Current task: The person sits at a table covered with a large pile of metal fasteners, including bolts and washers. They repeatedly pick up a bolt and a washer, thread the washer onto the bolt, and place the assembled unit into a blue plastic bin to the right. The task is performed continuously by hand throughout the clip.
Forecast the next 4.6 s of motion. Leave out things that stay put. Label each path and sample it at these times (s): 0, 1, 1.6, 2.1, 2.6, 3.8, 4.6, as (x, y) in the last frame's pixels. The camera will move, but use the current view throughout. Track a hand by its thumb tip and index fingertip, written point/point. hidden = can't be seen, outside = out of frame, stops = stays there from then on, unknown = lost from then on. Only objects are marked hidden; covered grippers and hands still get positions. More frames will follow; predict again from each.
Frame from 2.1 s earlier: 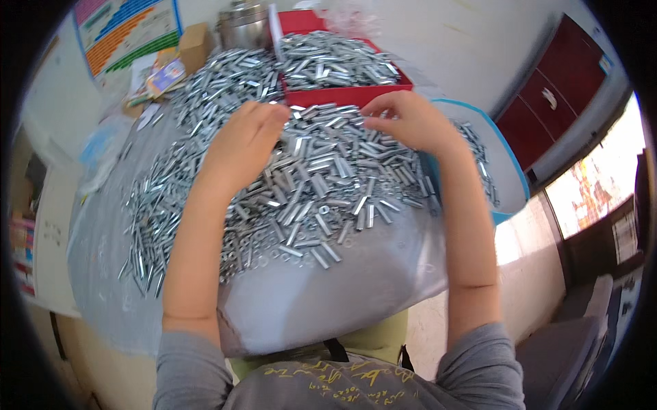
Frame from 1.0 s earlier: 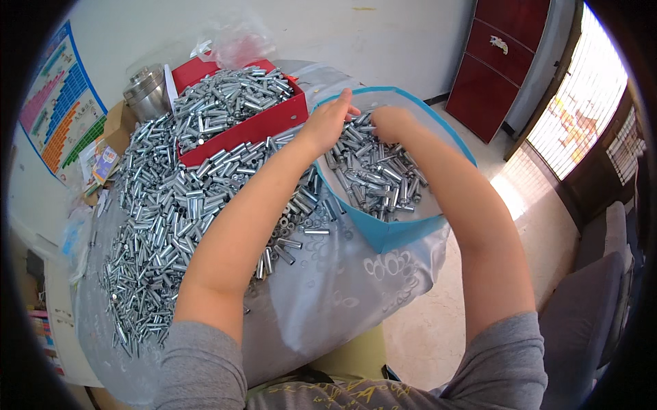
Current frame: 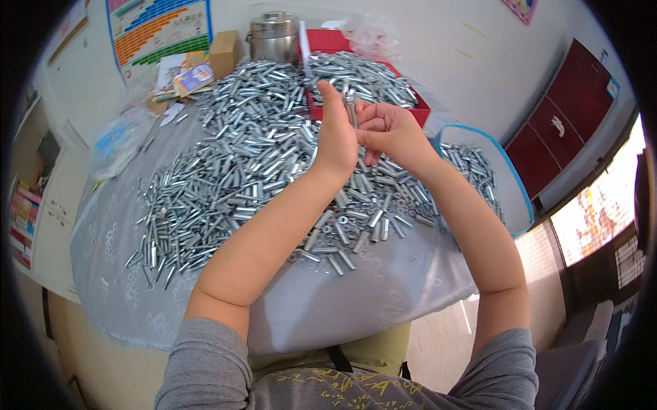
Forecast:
silver sleeve anchor bolt: (351, 111) (299, 127) (306, 141) (305, 138) (301, 129) stops
left hand: (313, 81)/(371, 115) (268, 96)/(293, 133) (284, 112)/(291, 117) (287, 113)/(292, 115) (282, 108)/(288, 113) (286, 109)/(281, 112) (286, 111)/(276, 110)
right hand: (352, 139)/(352, 125) (303, 116)/(314, 139) (305, 118)/(302, 121) (306, 126)/(298, 129) (308, 124)/(296, 116) (314, 119)/(324, 120) (313, 126)/(319, 138)

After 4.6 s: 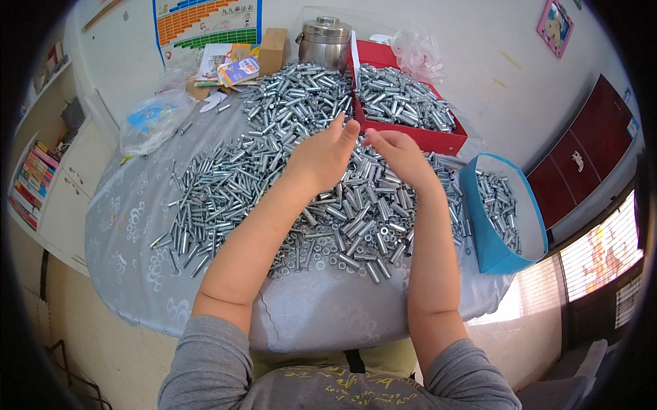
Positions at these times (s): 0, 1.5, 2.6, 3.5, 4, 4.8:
silver sleeve anchor bolt: hidden hidden (387, 101) (358, 130) (367, 145) hidden
left hand: (356, 122)/(334, 116) (507, 147)/(485, 160) (351, 95)/(367, 92) (349, 131)/(339, 95) (365, 133)/(344, 107) (379, 142)/(347, 111)
right hand: (369, 138)/(371, 151) (494, 185)/(495, 186) (409, 106)/(396, 106) (361, 117)/(373, 147) (371, 128)/(364, 118) (374, 136)/(362, 129)

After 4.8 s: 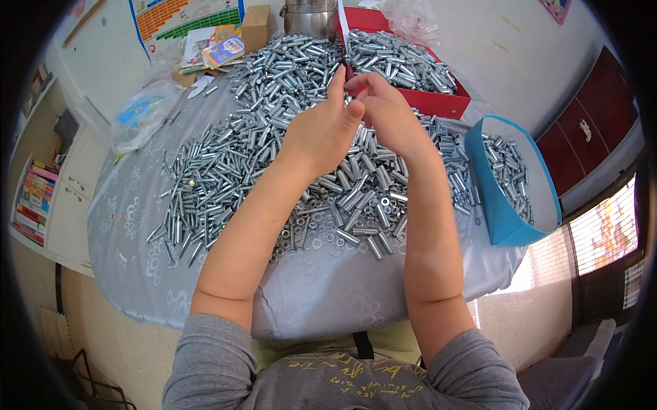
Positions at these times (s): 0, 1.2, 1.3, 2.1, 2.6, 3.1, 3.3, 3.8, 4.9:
left hand: (366, 101)/(332, 75) (354, 105)/(320, 79) (352, 105)/(322, 80) (354, 104)/(331, 72) (352, 100)/(327, 83) (316, 88)/(298, 100) (314, 85)/(292, 99) (421, 93)/(397, 96) (542, 117)/(521, 126)
right hand: (364, 99)/(351, 93) (344, 97)/(343, 112) (328, 106)/(326, 121) (334, 104)/(331, 123) (332, 123)/(339, 143) (372, 115)/(380, 126) (391, 99)/(396, 101) (537, 164)/(539, 164) (523, 137)/(516, 135)

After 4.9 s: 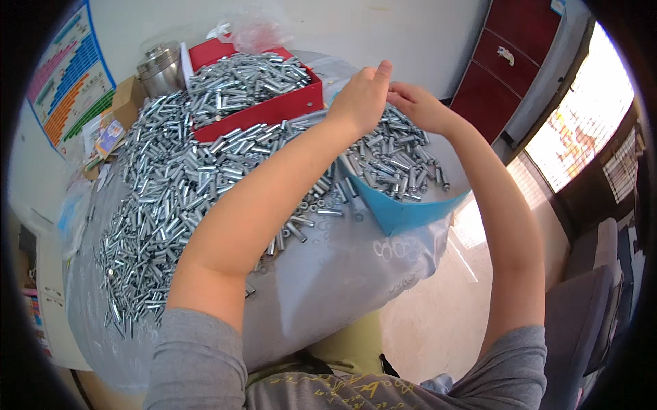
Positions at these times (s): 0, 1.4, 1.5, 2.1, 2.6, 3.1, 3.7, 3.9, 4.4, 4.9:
silver sleeve anchor bolt: hidden (152, 161) (154, 161) (169, 169) (170, 171) (173, 168) (171, 168) (178, 160) hidden hidden
left hand: (386, 61)/(379, 84) (131, 150)/(144, 142) (131, 150)/(144, 143) (148, 149)/(153, 145) (148, 149)/(156, 148) (156, 149)/(158, 153) (150, 149)/(158, 150) (154, 148)/(160, 151) (150, 149)/(155, 150) (156, 154)/(154, 163)
right hand: (387, 96)/(382, 96) (157, 151)/(163, 154) (160, 146)/(164, 148) (174, 155)/(168, 160) (170, 157)/(169, 168) (179, 150)/(176, 160) (177, 159)/(174, 164) (184, 148)/(188, 155) (175, 146)/(182, 161) (195, 168)/(207, 174)

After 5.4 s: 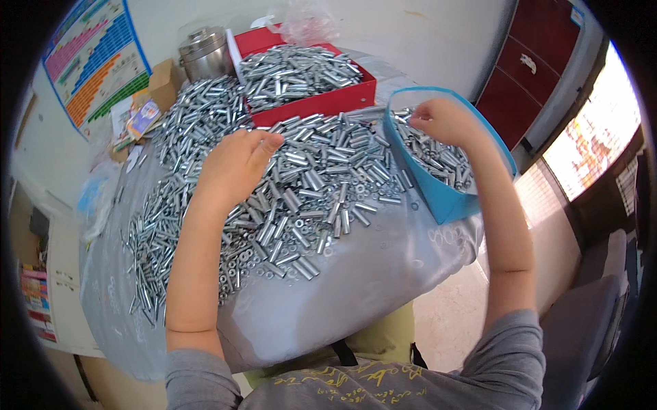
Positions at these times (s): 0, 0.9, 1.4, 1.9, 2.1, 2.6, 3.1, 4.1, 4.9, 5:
silver sleeve anchor bolt: hidden hidden (423, 111) (368, 61) (326, 74) (196, 141) hidden hidden hidden hidden
left hand: (276, 136)/(267, 139) (427, 107)/(405, 112) (426, 106)/(406, 114) (340, 59)/(344, 77) (255, 72)/(287, 71) (157, 146)/(217, 146) (198, 147)/(236, 169) (225, 148)/(244, 177) (231, 150)/(243, 178) (235, 150)/(244, 177)
right hand: (413, 125)/(417, 123) (431, 119)/(414, 107) (426, 115)/(425, 108) (386, 49)/(375, 53) (286, 62)/(273, 68) (238, 104)/(241, 120) (220, 132)/(246, 157) (237, 142)/(233, 140) (236, 145)/(239, 150) (236, 141)/(237, 149)

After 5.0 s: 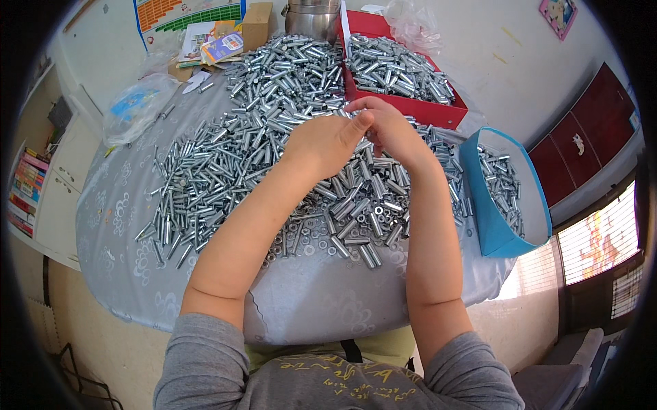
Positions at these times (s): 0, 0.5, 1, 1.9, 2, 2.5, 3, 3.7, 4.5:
left hand: (371, 114)/(341, 144) (365, 108)/(334, 144) (358, 106)/(334, 140) (348, 102)/(318, 109) (340, 99)/(314, 107) (371, 100)/(346, 107) (517, 152)/(503, 143) (493, 111)/(478, 94) (404, 93)/(369, 47)
right hand: (359, 106)/(348, 114) (359, 111)/(351, 115) (344, 114)/(347, 129) (355, 128)/(360, 134) (373, 135)/(379, 136) (503, 146)/(508, 149) (487, 154)/(482, 146) (496, 113)/(486, 117) (386, 74)/(385, 124)

